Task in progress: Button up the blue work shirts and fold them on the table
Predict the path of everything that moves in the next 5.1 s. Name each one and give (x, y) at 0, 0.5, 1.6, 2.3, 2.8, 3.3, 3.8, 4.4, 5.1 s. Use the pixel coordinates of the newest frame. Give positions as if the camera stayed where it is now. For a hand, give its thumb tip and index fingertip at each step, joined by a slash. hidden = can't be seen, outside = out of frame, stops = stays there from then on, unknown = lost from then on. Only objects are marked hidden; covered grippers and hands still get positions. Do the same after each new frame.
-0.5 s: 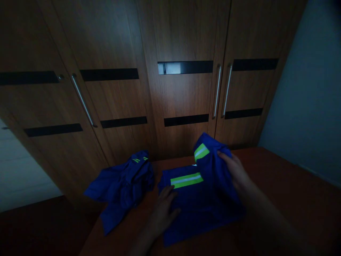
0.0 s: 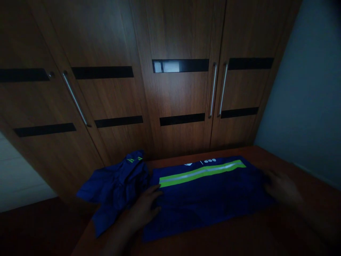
blue work shirt with reflective stripes: (205, 198) (207, 206) (208, 202) (206, 199) (204, 200) (201, 197) (205, 203) (204, 205) (196, 193)
left hand: (157, 208)/(165, 193) (156, 212)/(165, 214) (165, 185)/(166, 185) (132, 171)/(130, 175) (135, 169)/(131, 167) (172, 184)/(174, 171) outside/(199, 253) outside (177, 227)/(181, 229)
right hand: (262, 185)/(253, 172) (256, 203)/(246, 204) (234, 175)/(232, 175) (248, 163)/(248, 157) (212, 184)/(211, 176) (214, 179)/(211, 177) outside (207, 168)/(202, 163) (200, 162)/(199, 159)

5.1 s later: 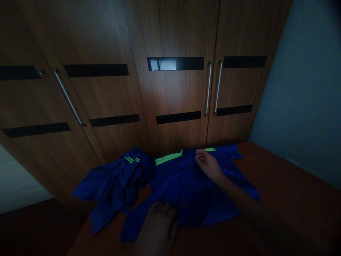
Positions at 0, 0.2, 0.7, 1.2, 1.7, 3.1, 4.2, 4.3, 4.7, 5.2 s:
blue work shirt with reflective stripes: (192, 188) (191, 187) (190, 188) (190, 189) (191, 189) (191, 194) (193, 195) stops
left hand: (174, 222)/(177, 223) (175, 214)/(182, 214) (180, 212)/(182, 215) (183, 206)/(186, 211) (183, 210)/(189, 212) (162, 215)/(172, 196) (177, 196)/(185, 192) (173, 192)/(179, 190) (166, 199)/(170, 196) (191, 192)/(190, 187)
right hand: (195, 159)/(195, 156) (186, 200)/(191, 202) (192, 208)/(195, 214) (188, 206)/(191, 208) (191, 204)/(187, 206) (212, 197)/(207, 189) (203, 193)/(198, 189) (209, 189)/(204, 185) (224, 188)/(219, 185) (200, 189)/(192, 184)

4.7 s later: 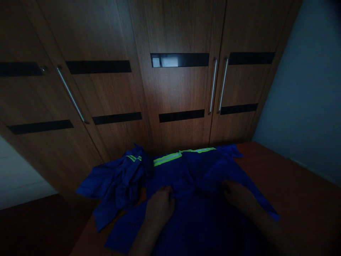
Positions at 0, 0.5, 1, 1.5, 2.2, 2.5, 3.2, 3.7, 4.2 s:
left hand: (169, 197)/(173, 195) (194, 191)/(193, 186) (188, 186)/(194, 186) (189, 185)/(197, 182) (170, 185)/(171, 192) (180, 185)/(183, 183) (189, 190)/(193, 192) (188, 188)/(195, 187) (187, 188)/(195, 187)
right hand: (227, 188)/(222, 185) (203, 188)/(195, 183) (199, 188)/(193, 183) (202, 181)/(197, 177) (218, 183)/(216, 187) (212, 182)/(204, 175) (204, 182)/(195, 181) (195, 188)/(190, 183) (195, 186)/(192, 189)

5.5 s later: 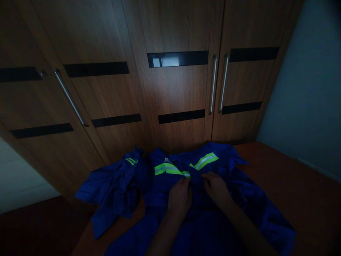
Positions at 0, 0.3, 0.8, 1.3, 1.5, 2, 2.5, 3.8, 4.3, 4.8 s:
left hand: (189, 188)/(193, 183) (188, 186)/(193, 182) (188, 188)/(195, 185) (190, 189)/(197, 187) (191, 189)/(197, 185) (174, 180)/(179, 182) (173, 185)/(173, 183) (181, 182)/(189, 177) (180, 182)/(188, 176) (135, 184)/(139, 178)
right hand: (205, 179)/(200, 179) (200, 184)/(193, 180) (197, 186)/(190, 183) (200, 184)/(193, 183) (201, 182)/(194, 182) (224, 170)/(221, 170) (216, 176)/(208, 170) (192, 179)/(188, 175) (199, 170)/(196, 168) unknown

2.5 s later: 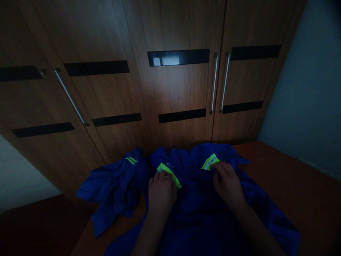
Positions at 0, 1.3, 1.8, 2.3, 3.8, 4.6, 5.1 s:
blue work shirt with reflective stripes: (198, 201) (195, 201) (197, 202) (205, 202) (93, 136) (119, 181) (115, 191)
left hand: (173, 184)/(174, 183) (181, 182)/(189, 177) (180, 182)/(188, 176) (135, 183)/(138, 177) (67, 121)/(60, 113) (127, 188)/(132, 167) (131, 181)/(121, 164)
right hand: (216, 175)/(209, 170) (192, 179)/(188, 175) (200, 170)/(196, 167) unknown

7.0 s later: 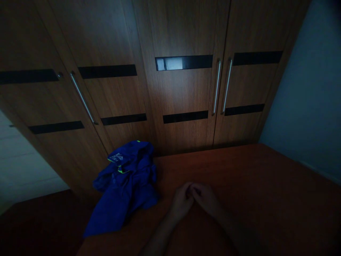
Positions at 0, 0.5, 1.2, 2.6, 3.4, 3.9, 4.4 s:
blue work shirt with reflective stripes: (126, 183) (126, 183) (126, 183) (125, 184) (123, 179) (123, 173) (190, 201)
left hand: (192, 197)/(197, 187) (192, 196)/(199, 188) (193, 197)/(198, 189) (147, 165)/(135, 144) (114, 167)/(109, 163) (101, 159)/(97, 160) (187, 184)/(180, 172)
right hand: (192, 189)/(189, 194) (193, 190)/(189, 194) (193, 190)/(188, 194) (195, 187)/(191, 190) (194, 188)/(190, 191) (195, 180)/(191, 180) (213, 174)/(206, 172)

